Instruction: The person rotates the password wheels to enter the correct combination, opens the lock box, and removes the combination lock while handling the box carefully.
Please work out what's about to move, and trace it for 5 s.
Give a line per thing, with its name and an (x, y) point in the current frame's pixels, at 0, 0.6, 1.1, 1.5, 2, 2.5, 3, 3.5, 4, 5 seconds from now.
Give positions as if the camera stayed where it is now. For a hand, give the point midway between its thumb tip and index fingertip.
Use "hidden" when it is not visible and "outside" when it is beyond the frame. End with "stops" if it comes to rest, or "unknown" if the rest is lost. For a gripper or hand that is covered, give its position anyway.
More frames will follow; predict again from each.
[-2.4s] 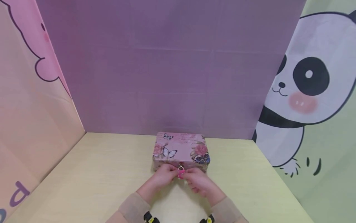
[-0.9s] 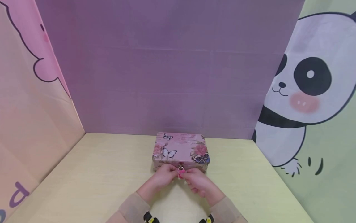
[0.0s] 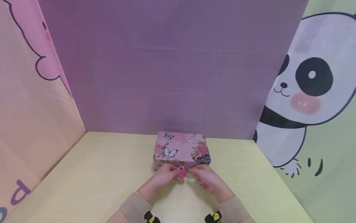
right hand: (189, 172) (189, 172) (182, 175) (182, 176) (182, 175) (181, 175) (183, 177) (187, 173) (196, 168) (187, 173)

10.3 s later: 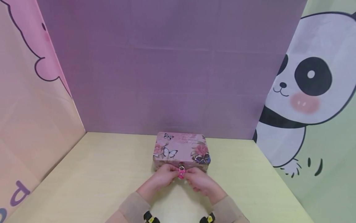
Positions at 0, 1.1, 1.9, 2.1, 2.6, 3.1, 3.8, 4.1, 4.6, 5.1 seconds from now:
right hand: (182, 176) (182, 176) (190, 170) (192, 170) (190, 171) (184, 175) stops

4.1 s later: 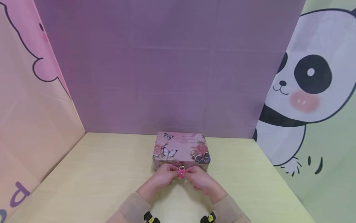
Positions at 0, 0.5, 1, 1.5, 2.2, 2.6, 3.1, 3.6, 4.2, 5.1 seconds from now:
right hand: (183, 176) (182, 175) (182, 176) (182, 176) (190, 169) (190, 169) (186, 171) (183, 175) stops

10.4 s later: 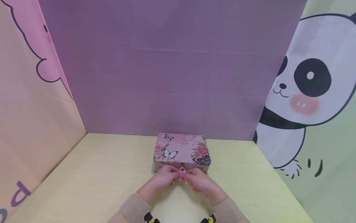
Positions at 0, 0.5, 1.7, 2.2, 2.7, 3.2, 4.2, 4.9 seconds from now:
right hand: (183, 177) (183, 177) (191, 173) (188, 172) (184, 176) stops

